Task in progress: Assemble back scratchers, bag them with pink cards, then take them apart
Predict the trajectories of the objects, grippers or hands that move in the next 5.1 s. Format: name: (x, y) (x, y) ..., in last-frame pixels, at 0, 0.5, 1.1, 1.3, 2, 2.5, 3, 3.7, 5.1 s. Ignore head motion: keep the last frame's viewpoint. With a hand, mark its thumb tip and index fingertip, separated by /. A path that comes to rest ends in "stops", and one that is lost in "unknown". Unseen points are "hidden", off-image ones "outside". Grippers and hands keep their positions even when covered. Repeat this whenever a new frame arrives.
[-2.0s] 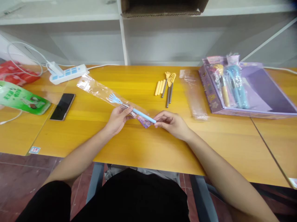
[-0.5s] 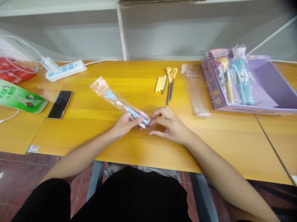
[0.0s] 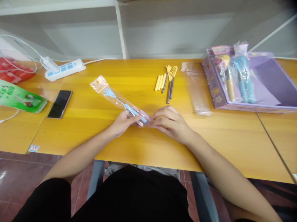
blue back scratcher: (125, 105) (130, 105) (132, 109) (133, 110) (143, 119) (140, 143) (141, 160) (142, 162) (143, 162)
clear plastic bag: (121, 102) (127, 102) (126, 102) (127, 103) (140, 112) (141, 142) (141, 154) (142, 156) (144, 156)
pink and purple header card: (145, 116) (145, 116) (145, 116) (145, 116) (145, 116) (144, 117) (147, 117) (149, 117) (149, 121)
left hand: (144, 116)/(144, 117) (148, 126)/(148, 124) (151, 133)/(148, 128) (150, 134)/(148, 128) (142, 116)/(143, 114) (137, 109)/(136, 113) (145, 119)/(143, 130) (150, 130)/(150, 126) (149, 131)/(150, 128)
right hand: (154, 126)/(150, 127) (147, 128)/(146, 126) (148, 126)/(150, 127) (148, 129)/(149, 128) (153, 143)/(155, 140) (148, 125)/(151, 125) (150, 120)/(154, 120) (153, 120)/(153, 121) (154, 123)/(148, 118)

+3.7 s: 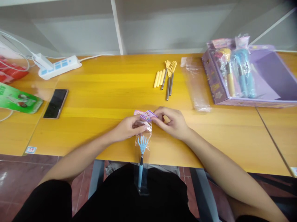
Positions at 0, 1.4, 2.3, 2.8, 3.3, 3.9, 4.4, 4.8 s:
pink and purple header card: (148, 115) (148, 119) (147, 120) (149, 127) stops
left hand: (149, 128)/(149, 124) (148, 129)/(149, 126) (145, 126)/(148, 113) (146, 127)/(148, 124) (146, 130)/(149, 118) (149, 130)/(147, 130) (148, 130)/(145, 132) (150, 137)/(147, 134)
right hand: (152, 118)/(152, 119) (153, 121)/(147, 117) (151, 118)/(154, 120) (152, 117)/(155, 120) (156, 115)/(156, 122) (150, 131)/(155, 133) (151, 133)/(151, 135) (151, 135)/(154, 137)

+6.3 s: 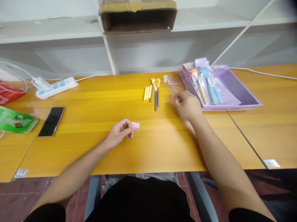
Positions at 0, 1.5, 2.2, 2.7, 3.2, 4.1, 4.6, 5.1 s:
yellow claw with telescopic metal rod: (158, 95) (181, 81) (175, 107) (170, 111) (172, 111) (166, 111) (165, 111) (164, 114)
yellow handle sleeve: (145, 94) (140, 99) (134, 117) (137, 121) (137, 121) (135, 124) (134, 122) (132, 121)
left hand: (133, 129)/(129, 130) (135, 106)/(133, 107) (129, 121)/(125, 120) (129, 123)/(128, 123) (131, 124)/(129, 123) (129, 123)/(133, 124) (129, 124)/(132, 124) (128, 123)/(130, 123)
right hand: (177, 98)/(175, 98) (175, 96)/(177, 89) (160, 108)/(157, 112) (167, 106)/(160, 113) (167, 107)/(161, 113) (160, 111)/(155, 116) (160, 112)/(155, 113) (158, 113)/(152, 115)

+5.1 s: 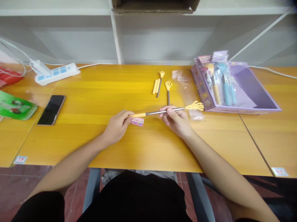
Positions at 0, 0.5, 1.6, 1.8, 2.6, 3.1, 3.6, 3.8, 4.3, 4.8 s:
yellow claw with telescopic metal rod: (175, 110) (174, 112) (162, 107) (159, 110) (156, 117) (156, 117) (154, 116) (154, 116) (161, 134) (172, 143)
yellow handle sleeve: (138, 115) (139, 117) (132, 110) (133, 112) (136, 117) (135, 117) (133, 115) (133, 117) (131, 133) (98, 143)
left hand: (132, 117)/(135, 117) (133, 119)/(136, 119) (128, 112)/(130, 111) (128, 113)/(131, 113) (131, 119)/(134, 119) (131, 118)/(133, 115) (129, 115)/(131, 114) (134, 121)/(134, 113) (122, 135)/(133, 130) (96, 146)/(106, 140)
right hand: (168, 109)/(160, 110) (164, 112)/(157, 113) (173, 104)/(174, 104) (169, 108)/(172, 108) (161, 117)/(163, 116) (160, 117)/(162, 116) (156, 118)/(156, 115) (159, 119)/(155, 115) (188, 137)/(179, 131) (231, 145)/(230, 142)

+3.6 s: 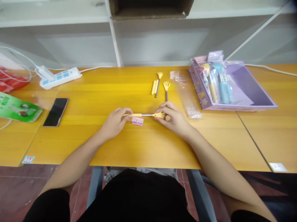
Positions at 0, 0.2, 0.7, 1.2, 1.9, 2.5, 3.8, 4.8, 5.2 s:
yellow claw with telescopic metal rod: (153, 115) (152, 116) (160, 133) (171, 141) (171, 142) (155, 149) (164, 144) (172, 144) (173, 153)
yellow handle sleeve: (133, 115) (133, 117) (132, 132) (101, 142) (99, 142) (142, 150) (111, 143) (104, 142) (99, 147)
left hand: (129, 115)/(131, 114) (134, 121)/(134, 113) (123, 135)/(133, 129) (99, 145)/(108, 139) (95, 144)/(106, 138) (135, 152)/(144, 149) (101, 144)/(115, 140) (102, 142)/(108, 139) (101, 148)/(106, 145)
right hand: (155, 118)/(154, 114) (158, 118)/(154, 114) (185, 134)/(177, 129) (229, 143)/(228, 139) (230, 146)/(223, 140) (169, 155)/(157, 147) (212, 147)/(207, 144) (233, 148)/(228, 145) (230, 159)/(225, 157)

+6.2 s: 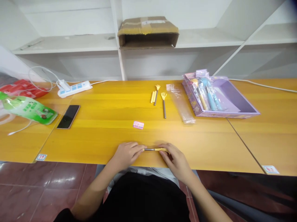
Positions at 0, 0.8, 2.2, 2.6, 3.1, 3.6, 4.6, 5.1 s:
yellow claw with telescopic metal rod: (154, 150) (158, 146) (174, 148) (174, 150) (163, 142) (155, 117) (146, 105) (156, 110)
yellow handle sleeve: (141, 150) (134, 147) (107, 147) (109, 150) (139, 148) (141, 122) (136, 119) (142, 124)
clear plastic bag: (181, 104) (181, 104) (181, 104) (181, 104) (181, 104) (181, 104) (182, 101) (146, 110)
left hand: (143, 151)/(146, 147) (132, 148)/(137, 147) (110, 148)/(112, 146) (113, 151)/(115, 151) (140, 150)/(142, 151) (142, 123)/(145, 123) (139, 120)/(140, 119) (147, 127)/(146, 129)
right hand: (162, 151)/(158, 147) (177, 146)/(173, 149) (240, 148)/(235, 153) (236, 149)/(239, 163) (185, 135)/(192, 147) (163, 111)/(168, 120) (185, 104)/(186, 103) (150, 122)/(152, 123)

